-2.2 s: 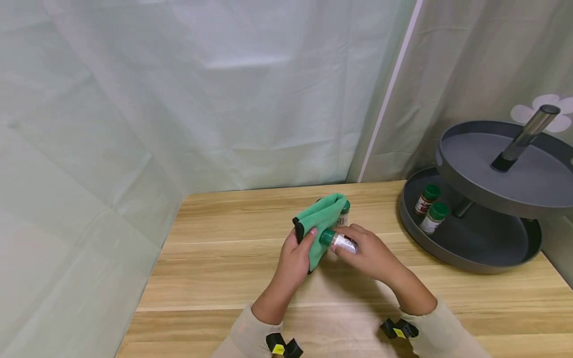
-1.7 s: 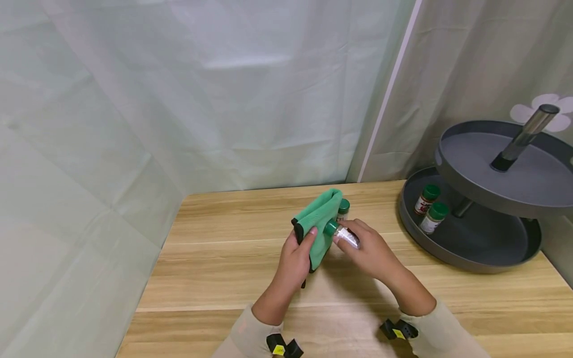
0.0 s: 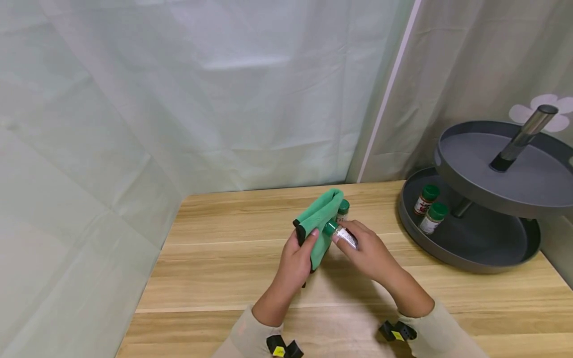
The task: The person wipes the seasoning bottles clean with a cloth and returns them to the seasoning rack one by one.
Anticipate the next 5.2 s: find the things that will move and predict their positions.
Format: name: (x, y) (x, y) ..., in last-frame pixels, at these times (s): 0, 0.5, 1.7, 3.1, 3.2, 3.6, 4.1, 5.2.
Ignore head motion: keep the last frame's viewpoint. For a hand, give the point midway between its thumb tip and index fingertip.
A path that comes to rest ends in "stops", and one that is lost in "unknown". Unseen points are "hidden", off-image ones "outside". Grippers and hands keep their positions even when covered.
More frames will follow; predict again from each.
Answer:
green-capped seasoning bottle: (342, 235) (338, 239) (340, 235) (337, 238) (340, 236) (342, 237) (329, 239) (330, 238)
left hand: (307, 224) (304, 223) (304, 223) (317, 232) (320, 234) (322, 232) (310, 225) (313, 228)

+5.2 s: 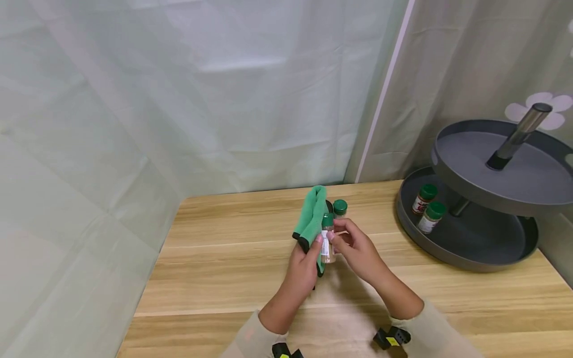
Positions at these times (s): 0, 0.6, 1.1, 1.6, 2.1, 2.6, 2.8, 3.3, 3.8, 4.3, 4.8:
green-capped seasoning bottle: (328, 239) (331, 234) (332, 234) (325, 240) (335, 228) (329, 236) (326, 238) (331, 232) (330, 230) (327, 238) (334, 227)

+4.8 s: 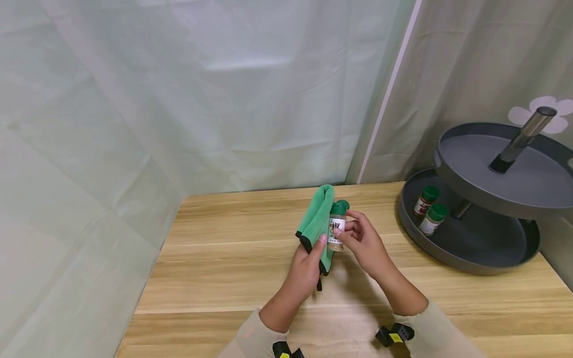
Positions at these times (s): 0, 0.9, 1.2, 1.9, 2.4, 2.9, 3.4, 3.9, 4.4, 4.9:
green cloth with black trim: (317, 222) (312, 219) (315, 221) (313, 221) (314, 222) (318, 227) (319, 226) (323, 233) (319, 230) (315, 227)
green-capped seasoning bottle: (337, 228) (331, 238) (335, 231) (332, 235) (334, 233) (340, 226) (344, 226) (349, 225) (349, 223) (344, 230)
left hand: (314, 230) (310, 226) (314, 228) (312, 227) (311, 227) (308, 226) (311, 230) (316, 231) (308, 226) (302, 223)
right hand: (328, 222) (317, 233) (327, 225) (322, 230) (324, 228) (330, 224) (333, 224) (338, 223) (339, 222) (332, 228)

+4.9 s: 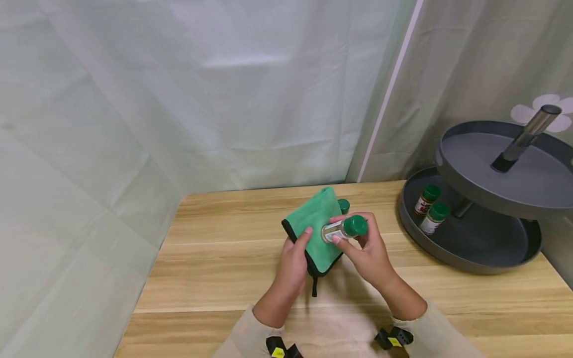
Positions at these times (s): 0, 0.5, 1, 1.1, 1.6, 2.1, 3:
green-capped seasoning bottle: (344, 230) (345, 230) (350, 226) (349, 226) (347, 230) (345, 230) (366, 215)
left hand: (302, 223) (311, 229) (313, 228) (312, 227) (305, 224) (309, 226) (303, 224)
right hand: (331, 228) (333, 228) (337, 225) (337, 224) (334, 227) (333, 229) (354, 211)

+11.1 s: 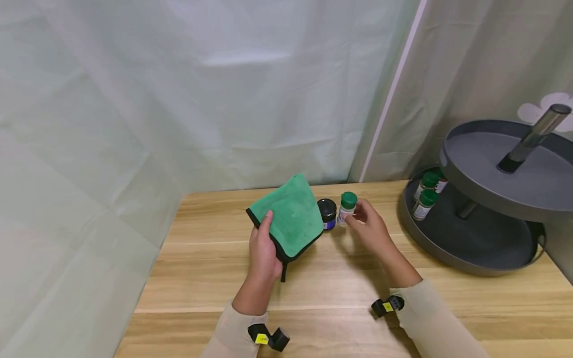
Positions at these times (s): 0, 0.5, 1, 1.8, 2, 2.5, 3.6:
green cloth with black trim: (287, 216) (293, 214) (298, 216) (304, 214) stops
green-capped seasoning bottle: (346, 208) (330, 218) (327, 227) (323, 237) (326, 234) (328, 226) (323, 239)
left hand: (263, 208) (269, 206) (284, 213) (293, 219) (293, 218) (290, 216) (294, 219)
right hand: (337, 209) (318, 219) (311, 229) (308, 239) (310, 235) (313, 223) (305, 240)

